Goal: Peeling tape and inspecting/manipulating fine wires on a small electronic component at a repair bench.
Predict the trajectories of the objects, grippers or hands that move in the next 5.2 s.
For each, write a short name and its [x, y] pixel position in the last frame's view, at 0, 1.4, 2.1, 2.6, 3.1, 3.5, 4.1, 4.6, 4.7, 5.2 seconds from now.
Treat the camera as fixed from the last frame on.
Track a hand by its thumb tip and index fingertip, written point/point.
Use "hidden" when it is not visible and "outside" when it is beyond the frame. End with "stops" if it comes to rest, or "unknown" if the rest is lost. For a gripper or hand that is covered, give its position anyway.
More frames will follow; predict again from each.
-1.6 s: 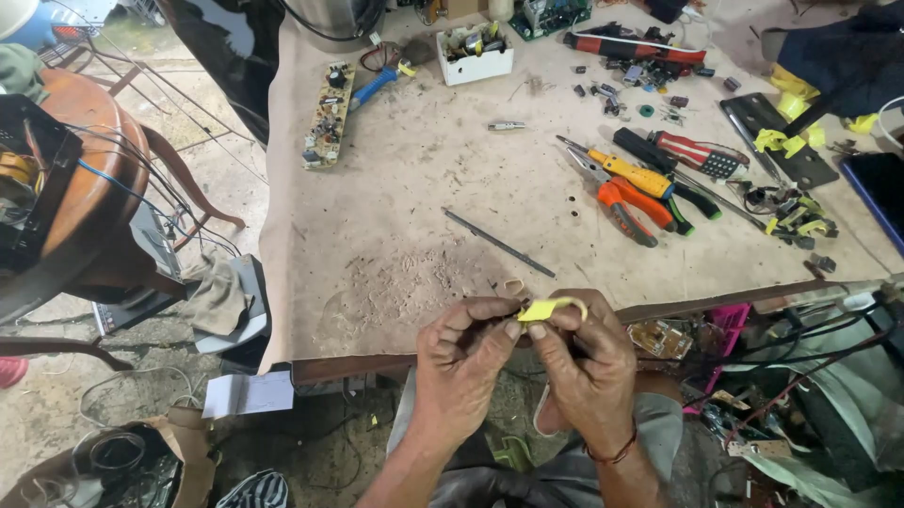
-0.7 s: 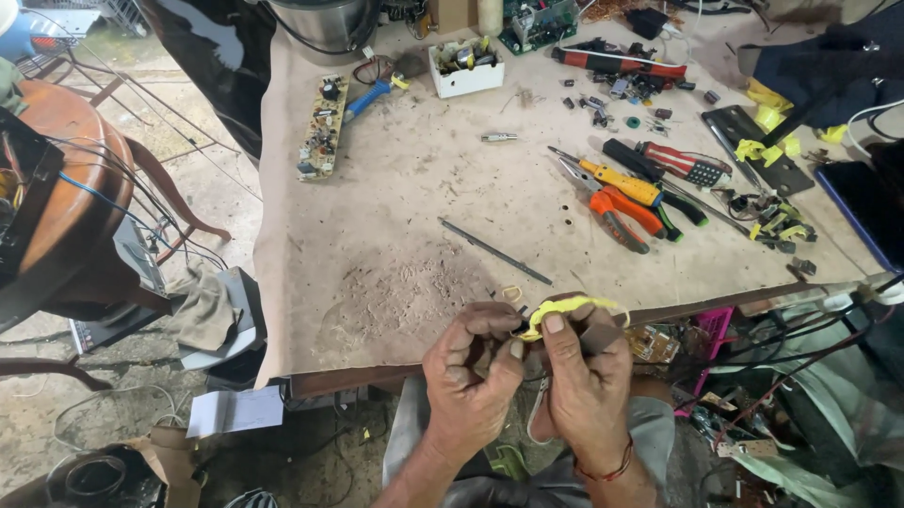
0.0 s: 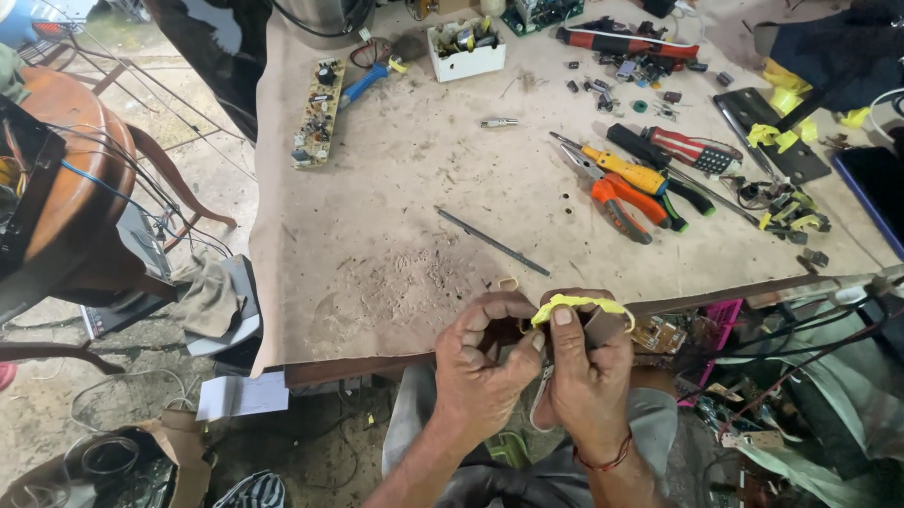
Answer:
small yellow-taped transformer bobbin: [531, 326] [542, 338] [520, 342] [498, 312] [487, 294] [487, 296] [487, 309] [504, 317] [508, 325] [482, 328]
wide yellow tape strip: [579, 301] [605, 292] [620, 268] [526, 249] [410, 108] stops
flat gray utility blade: [605, 327] [641, 319] [657, 295] [555, 240] [553, 228] stops
thin copper wire: hidden hidden hidden hidden hidden hidden [482, 309] [523, 322] [531, 307] [483, 328]
left hand: [533, 337]/[534, 320] [547, 349]/[538, 325] [519, 349]/[519, 326] [497, 322]/[490, 299] [488, 309]/[481, 287] [489, 306]/[477, 290] [486, 325]/[483, 301] [489, 328]/[501, 305] [499, 336]/[510, 316] [478, 339]/[477, 321]
right hand: [562, 312]/[550, 309] [594, 302]/[587, 306] [611, 275]/[594, 293] [557, 247]/[564, 215] [542, 269]/[528, 255] [509, 298]/[499, 289] [522, 302]/[509, 293] [532, 333]/[522, 334] [538, 318]/[525, 317] [502, 353]/[492, 336]

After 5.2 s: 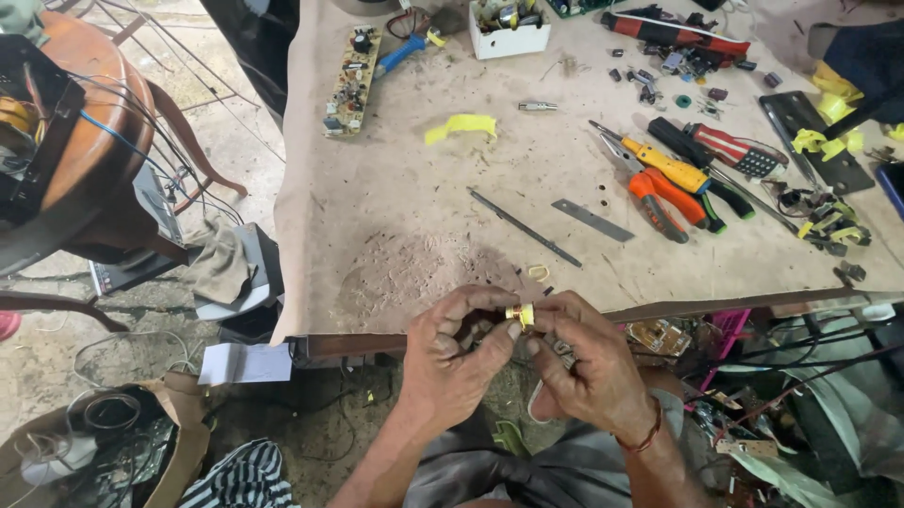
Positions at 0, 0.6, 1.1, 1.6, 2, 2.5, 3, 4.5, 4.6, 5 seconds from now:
small yellow-taped transformer bobbin: [520, 315] [543, 318] [541, 315] [551, 336] [541, 330] [550, 349] [542, 324] [517, 312] [518, 308] [517, 299]
thin copper wire: [517, 315] [568, 293] [538, 346] [549, 285] [551, 316] [560, 322] [569, 354] [540, 359] [538, 358] [544, 353]
left hand: [515, 326]/[514, 307] [539, 327]/[543, 306] [533, 324]/[538, 304] [545, 346]/[550, 321] [537, 338]/[542, 317] [542, 357]/[549, 332] [536, 336]/[540, 319] [502, 320]/[513, 299] [503, 315]/[515, 299] [507, 307]/[503, 296]
right hand: [533, 341]/[522, 324] [568, 310]/[561, 287] [536, 374]/[525, 356] [566, 309]/[550, 273] [584, 325]/[567, 301] [570, 314]/[555, 296] [574, 382]/[563, 367] [550, 392]/[533, 378] [554, 388]/[533, 376] [569, 395]/[556, 380]

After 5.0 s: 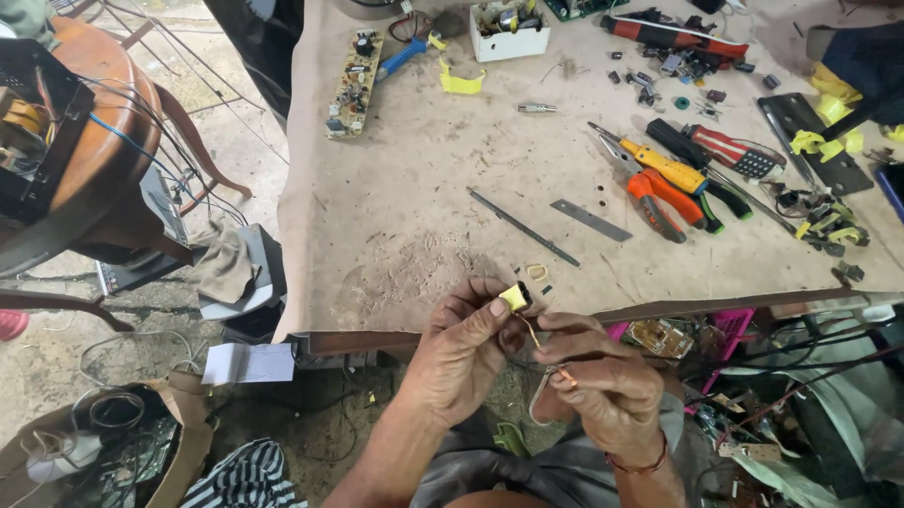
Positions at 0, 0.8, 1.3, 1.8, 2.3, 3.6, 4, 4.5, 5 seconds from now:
small yellow-taped transformer bobbin: [516, 296] [507, 317] [497, 320] [515, 313] [479, 296] hidden hidden [490, 300] [464, 291]
thin copper wire: [542, 349] [522, 322] [529, 330] [538, 351] [544, 322] [556, 312] [542, 300] [532, 302] [553, 288]
left hand: [506, 304]/[502, 293] [505, 334]/[490, 325] [490, 327]/[494, 296] [523, 329]/[530, 295] [473, 299]/[491, 275] [543, 302]/[547, 298] [530, 282]/[537, 278] [524, 288]/[527, 290] [493, 283]/[501, 277]
right hand: [567, 390]/[554, 375] [526, 334]/[523, 315] [548, 345]/[539, 330] [553, 378]/[539, 368] [551, 353]/[550, 333] [553, 342]/[577, 301] [546, 336]/[555, 287] [530, 316]/[537, 285] [570, 292]/[555, 282]

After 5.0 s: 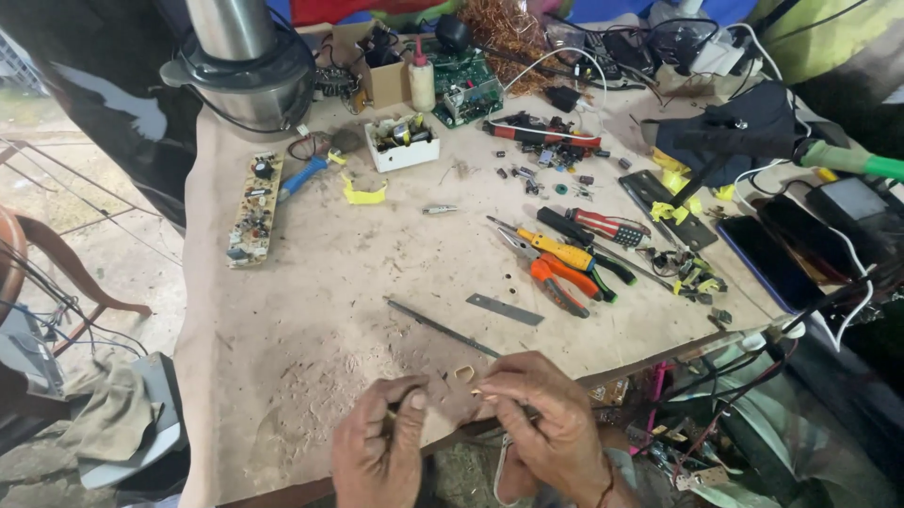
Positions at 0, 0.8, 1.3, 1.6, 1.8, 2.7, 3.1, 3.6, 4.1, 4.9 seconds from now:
small yellow-taped transformer bobbin: [391, 413] [380, 390] [375, 377] [351, 379] [362, 396] [388, 402] [391, 409] [407, 422] [422, 439] [419, 437]
flat gray utility blade: [504, 309] [504, 309] [504, 309] [504, 309] [496, 298] [496, 295] [495, 289] [476, 411] [450, 451] [452, 449]
left hand: [419, 400]/[427, 388] [396, 399]/[390, 372] [379, 385]/[382, 365] [345, 386]/[359, 359] [347, 406]/[370, 369] [377, 415]/[384, 384] [389, 428]/[385, 390] [412, 446]/[397, 421] [424, 470]/[405, 442] [418, 462]/[402, 443]
right hand: [495, 393]/[479, 386] [556, 45]/[567, 2] [561, 280]/[551, 266] [510, 330]/[500, 314] [508, 308]/[507, 286] [511, 301]/[510, 287] [511, 301]/[507, 287] [481, 421]/[490, 398] [446, 467]/[442, 409] [457, 469]/[448, 413]

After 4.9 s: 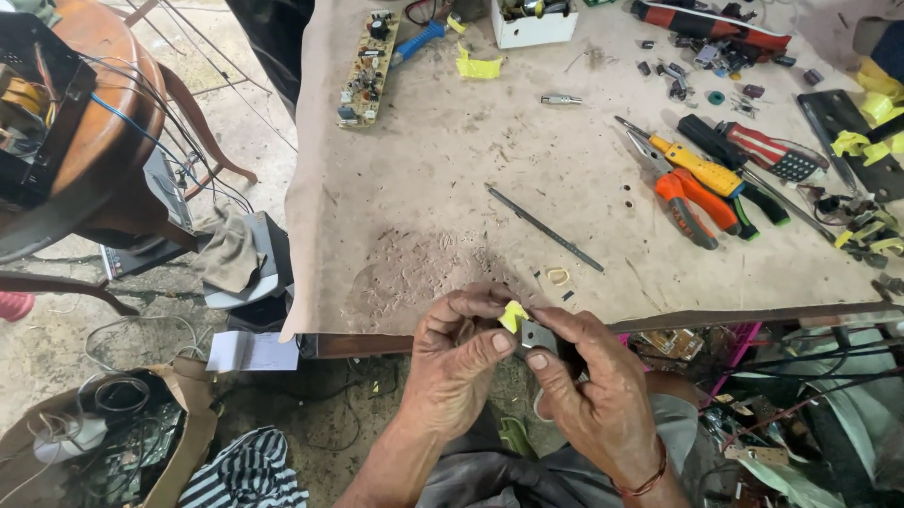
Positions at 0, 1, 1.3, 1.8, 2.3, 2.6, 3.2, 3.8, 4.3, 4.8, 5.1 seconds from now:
small yellow-taped transformer bobbin: [513, 316] [521, 331] [524, 321] [530, 314] [524, 315] [531, 319] [526, 312] [527, 314] [530, 325] [525, 327] [518, 323]
flat gray utility blade: [540, 339] [560, 328] [566, 328] [580, 328] [602, 317] [599, 331] [612, 335] [558, 341] [550, 347] [560, 339] [562, 340]
narrow pale yellow tape strip: hidden [536, 317] [541, 314] [551, 316] [560, 308] [564, 315] [591, 328] hidden hidden hidden hidden
left hand: [508, 339]/[494, 318] [508, 337]/[518, 315] [500, 325]/[526, 305] [533, 333]/[518, 279] [520, 325]/[524, 294] [529, 332]/[527, 306] [525, 322]/[553, 284] [521, 331]/[527, 295] [528, 351]/[521, 318] [522, 343]/[517, 315] [511, 337]/[512, 304]
right hand: [540, 358]/[538, 307] [564, 350]/[552, 301] [570, 353]/[558, 303] [579, 348]/[565, 307] [603, 341]/[594, 295] [599, 356]/[593, 304] [614, 357]/[608, 308] [556, 366]/[567, 307] [547, 364]/[541, 316] [556, 363]/[557, 310] [550, 360]/[556, 312]

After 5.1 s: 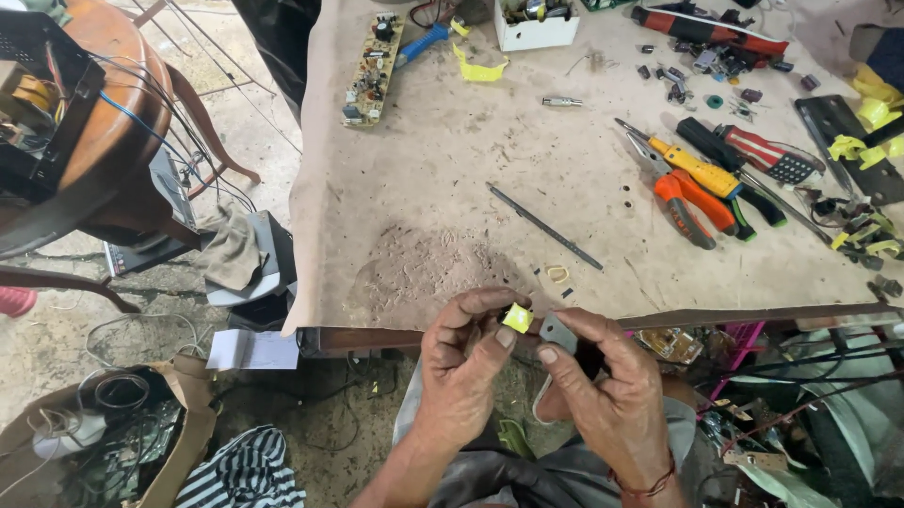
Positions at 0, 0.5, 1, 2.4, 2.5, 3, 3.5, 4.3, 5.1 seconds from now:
small yellow-taped transformer bobbin: [517, 319] [514, 314] [525, 321] [527, 319] [528, 320] [535, 323] [551, 331] [541, 317] [546, 319]
flat gray utility blade: [559, 336] [562, 328] [553, 311] [546, 312] [543, 312] [557, 319] [564, 320] [566, 316] [573, 320]
left hand: [509, 332]/[511, 301] [510, 326]/[517, 294] [518, 334]/[513, 294] [522, 334]/[522, 298] [522, 334]/[522, 299] [533, 342]/[527, 305] [550, 347]/[544, 320] [537, 335]/[527, 298] [549, 333]/[541, 295]
right hand: [548, 357]/[554, 311] [552, 351]/[560, 307] [555, 331]/[556, 295] [552, 336]/[546, 295] [553, 338]/[548, 295] [555, 333]/[551, 302] [567, 335]/[566, 302] [572, 346]/[575, 297] [574, 338]/[577, 301]

